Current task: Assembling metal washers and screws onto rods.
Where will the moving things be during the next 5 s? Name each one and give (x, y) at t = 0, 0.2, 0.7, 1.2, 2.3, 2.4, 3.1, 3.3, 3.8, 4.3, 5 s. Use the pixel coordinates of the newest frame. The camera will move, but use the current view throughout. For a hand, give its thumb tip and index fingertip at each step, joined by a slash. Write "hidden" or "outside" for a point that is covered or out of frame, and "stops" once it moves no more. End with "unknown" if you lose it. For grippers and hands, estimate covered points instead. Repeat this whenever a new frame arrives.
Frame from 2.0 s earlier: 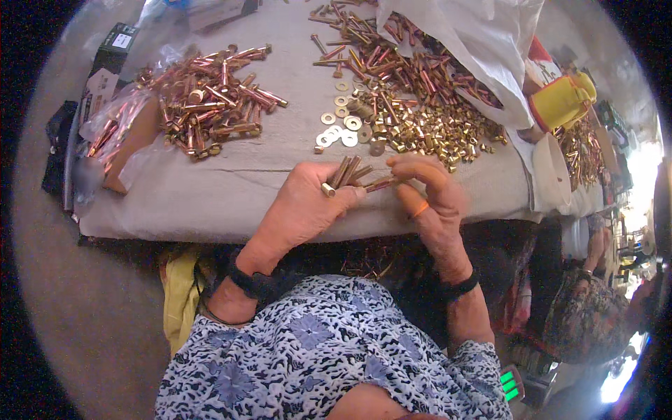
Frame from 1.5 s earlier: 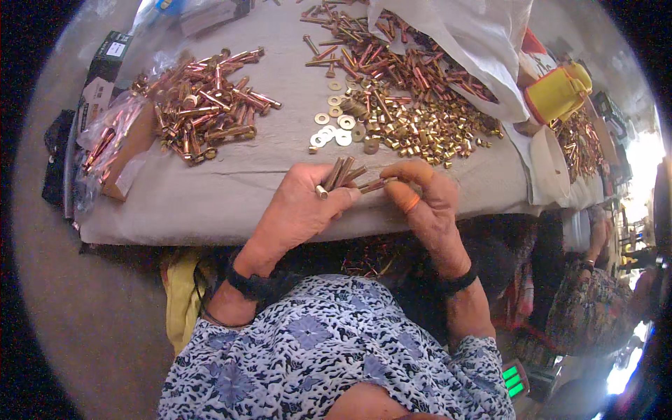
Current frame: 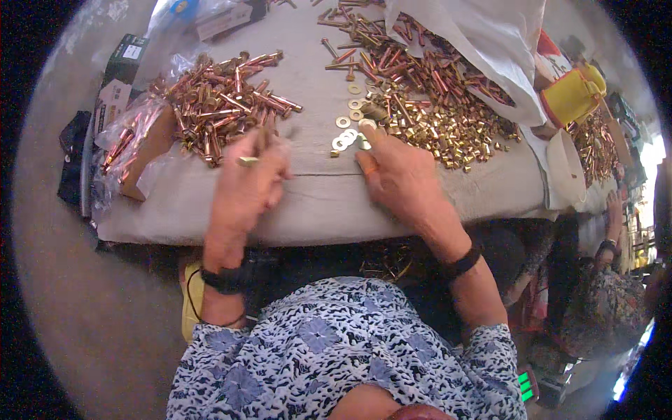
bunch of brass bolts: (259, 150) (300, 172) (317, 175) (320, 182) (303, 177) (304, 177) (324, 182) (326, 191) (278, 185) (305, 184) (323, 186)
brass anchor bolt: hidden (336, 168) (351, 175) (356, 182) (350, 160) (352, 160) (364, 173) (365, 179) (315, 175) (343, 178) (356, 187)
flat brass washer: hidden hidden (360, 166) (362, 168) (342, 170) (343, 170) (353, 178) (355, 182) hidden hidden hidden
copper-coloured metal sleeve: hidden hidden hidden hidden (436, 113) (424, 110) (385, 165) (374, 177) (316, 174) (342, 178) (356, 187)
small brass cone nut: hidden hidden hidden hidden hidden hidden hidden hidden hidden (363, 162) (375, 182)
left hand: (286, 144)/(283, 153) (325, 172)/(325, 181) (340, 180)/(335, 191) (343, 182)/(346, 193) (329, 171)/(336, 174) (330, 173)/(337, 176) (342, 185)/(338, 186) (345, 189)/(341, 185) (305, 186)/(308, 189) (327, 188)/(326, 196) (340, 196)/(332, 200)
right hand: (367, 154)/(368, 139) (369, 154)/(373, 152) (365, 168)/(368, 162) (366, 179)/(361, 161) (434, 115)/(431, 101) (434, 115)/(431, 100) (408, 167)/(393, 151) (396, 173)/(384, 154) (347, 163)/(340, 147) (372, 167)/(362, 153) (382, 189)/(377, 176)

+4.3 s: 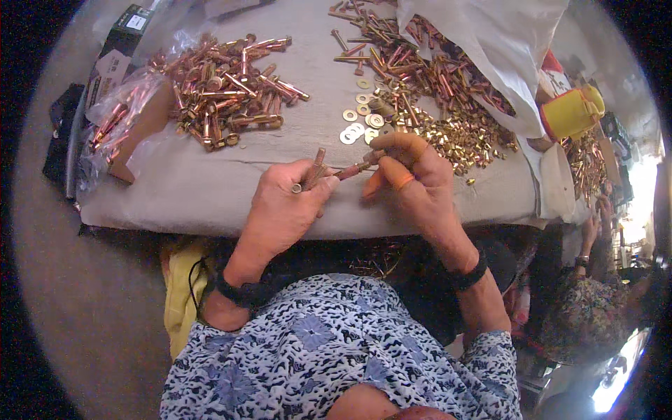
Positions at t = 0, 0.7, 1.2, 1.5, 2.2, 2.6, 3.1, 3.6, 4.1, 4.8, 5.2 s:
bunch of brass bolts: (311, 174) (328, 179) (336, 190) (335, 180) (343, 180) (331, 165) (320, 168) (332, 178) (245, 128) (307, 174) (337, 189)
brass anchor bolt: (351, 171) (362, 182) (367, 187) (369, 181) (377, 183) (362, 158) (362, 165) (374, 180) hidden hidden hidden
brass anchor bolt: hidden hidden hidden hidden hidden hidden hidden hidden hidden (342, 160) (376, 179)
copper-coloured metal sleeve: (350, 171) (362, 182) (368, 187) (368, 182) (377, 183) (362, 158) (360, 165) (372, 180) hidden hidden hidden
small brass cone nut: (373, 157) (383, 179) (384, 185) (391, 178) (401, 180) (390, 171) (376, 160) (387, 177) hidden hidden hidden
left hand: (334, 181)/(331, 189) (346, 190)/(336, 193) (351, 194)/(341, 189) (352, 189)/(343, 190) (357, 192)/(351, 193) (348, 163)/(342, 168) (347, 172)/(346, 174) (359, 186)/(356, 188) (282, 118)/(282, 111) (337, 176)/(338, 184) (365, 192)/(366, 200)
right hand: (382, 163)/(373, 148) (390, 186)/(385, 173) (387, 186)/(387, 184) (397, 182)/(393, 172) (408, 179)/(408, 167) (460, 177)/(425, 138) (420, 182)/(414, 157) (405, 185)/(403, 181) (382, 200)/(388, 198) (367, 168)/(367, 161) (393, 172)/(394, 163)

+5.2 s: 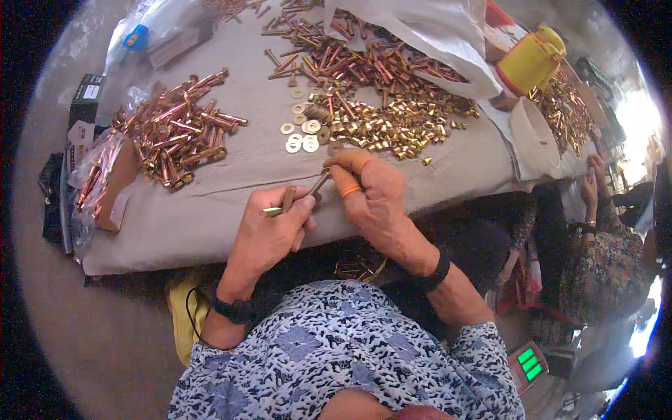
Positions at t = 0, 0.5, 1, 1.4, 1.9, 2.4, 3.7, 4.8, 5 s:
bunch of brass bolts: (284, 203) (286, 204) (274, 200) (282, 203) (294, 199) (303, 203) (308, 213) (314, 209) (313, 209)
brass anchor bolt: (319, 184) (325, 188) (324, 174) (332, 180) (337, 173) (341, 182) (351, 195) (357, 190) (351, 188)
flat brass washer: (327, 171) (329, 176) (321, 185) (324, 193) (330, 181) (330, 188) (339, 199) (345, 195) (340, 192)
copper-coloured metal sleeve: hidden hidden hidden hidden hidden (361, 173) (377, 186) (384, 178) (377, 181)
left hand: (310, 199)/(316, 206) (315, 202)/(320, 213) (311, 191)/(325, 188) (318, 193)/(326, 202) (323, 190)/(324, 201) (320, 197)/(311, 205) (326, 210)/(322, 210) (333, 205)/(328, 206) (330, 203)/(324, 201)
right hand: (334, 173)/(333, 164) (337, 183)/(332, 167) (383, 141)/(363, 110) (398, 105)/(388, 99) (392, 155)/(375, 135) (388, 180)/(358, 160) (391, 175)/(386, 164) (401, 166)/(394, 159) (394, 173)/(388, 168)

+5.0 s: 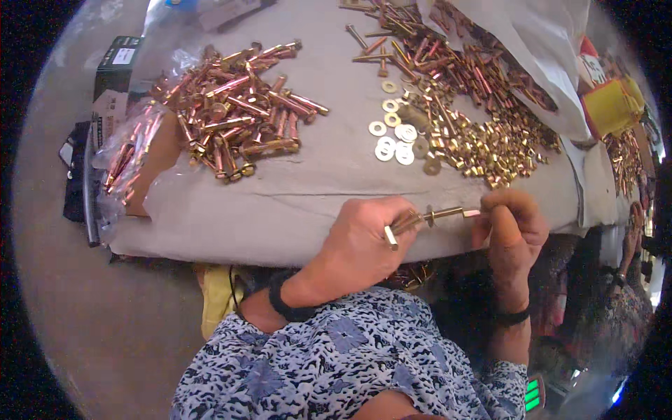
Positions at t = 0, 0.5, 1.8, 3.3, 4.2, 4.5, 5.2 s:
bunch of brass bolts: (398, 229) (383, 221) (396, 219) (403, 212) (404, 215) (408, 217) (410, 216)
brass anchor bolt: (443, 214) (431, 204) (441, 215) (443, 207) (443, 211) stops
flat brass washer: (430, 216) (418, 208) hidden hidden hidden hidden hidden
copper-coloured metal sleeve: (471, 213) (458, 200) (439, 215) (441, 208) (442, 212) stops
left hand: (419, 226)/(411, 222) (407, 217)/(401, 215) (420, 226)/(414, 234) stops
right hand: (491, 211)/(485, 202) (482, 194)/(473, 189) (511, 190)/(514, 188) (473, 213)/(468, 198) (467, 214)/(464, 209) (467, 212)/(466, 208) (473, 212)/(473, 210)

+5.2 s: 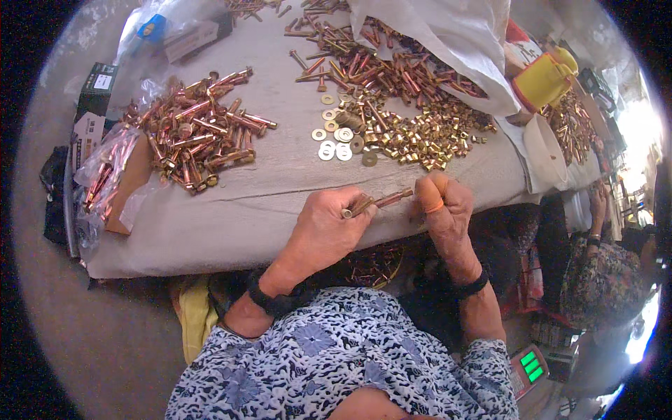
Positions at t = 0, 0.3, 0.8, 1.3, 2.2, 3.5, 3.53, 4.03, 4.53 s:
bunch of brass bolts: (356, 207) (352, 206) (341, 202) (327, 199) (133, 127) (318, 194) (319, 193) (307, 170) (311, 171)
brass anchor bolt: (390, 198) (387, 201) (382, 191) (373, 185) hidden hidden hidden hidden hidden
brass anchor bolt: hidden hidden hidden hidden hidden (346, 192) (347, 192) (328, 154) (345, 158)
flat brass washer: hidden hidden hidden hidden hidden (350, 191) (351, 190) (330, 161) (341, 166)
copper-coloured metal sleeve: (388, 199) (387, 201) (380, 192) (371, 187) hidden hidden hidden hidden hidden
small brass cone nut: (407, 192) (404, 189) (398, 183) (387, 178) hidden hidden hidden hidden hidden
left hand: (368, 211)/(365, 209) (368, 211)/(367, 210) (366, 204)/(362, 214) (360, 196)/(362, 196) (177, 100)/(181, 109) (345, 195)/(343, 209) (344, 191)/(343, 205) (325, 170)/(336, 176) (331, 177)/(336, 184)
right hand: (413, 193)/(413, 193) (405, 189)/(406, 196) (406, 184)/(403, 190) (427, 183)/(405, 149) (406, 180)/(400, 174) (360, 205)/(357, 187) (359, 205)/(356, 188) (417, 114)/(426, 117) (418, 108)/(424, 101)

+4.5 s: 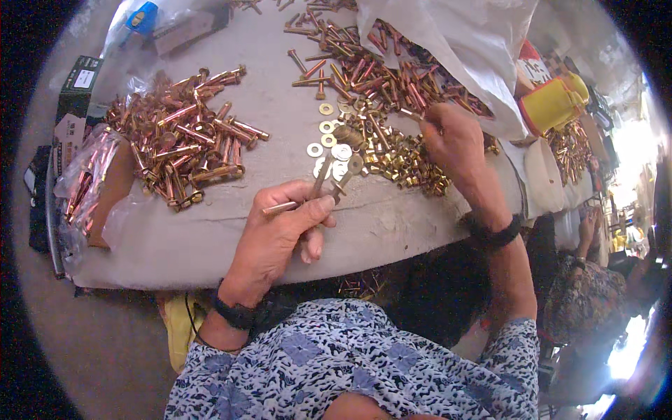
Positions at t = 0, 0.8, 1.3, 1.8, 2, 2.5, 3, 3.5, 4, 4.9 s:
bunch of brass bolts: (307, 193) (315, 199) (315, 202) (326, 210) (327, 207) (336, 208) (326, 203) (325, 203) (329, 205) (334, 206)
brass anchor bolt: (344, 181) (355, 190) (353, 193) (363, 210) (356, 216) (366, 209) (360, 203) (358, 203) (362, 205) (364, 208)
flat brass washer: (339, 189) (349, 195) (347, 199) (356, 214) hidden hidden hidden hidden hidden hidden
copper-coloured metal sleeve: (413, 114) (376, 179) (381, 185) (377, 205) (374, 206) (366, 209) (358, 205) (355, 205) (359, 207) (362, 210)
left hand: (329, 202)/(333, 208) (339, 207)/(341, 213) (339, 209)/(338, 219) (346, 220)/(348, 222) (352, 215)/(355, 219) (351, 220)/(352, 221) (345, 211)/(346, 216) (343, 211)/(344, 216) (346, 215)/(346, 218) (347, 217)/(348, 222)
right hand: (424, 125)/(431, 118) (393, 193)/(392, 182) (398, 197)/(398, 183) (395, 206)/(394, 195) (369, 216)/(371, 209) (381, 177)/(387, 168) (382, 185)/(387, 179) (398, 179)/(403, 170) (384, 176)/(395, 175) (384, 169)/(393, 169)

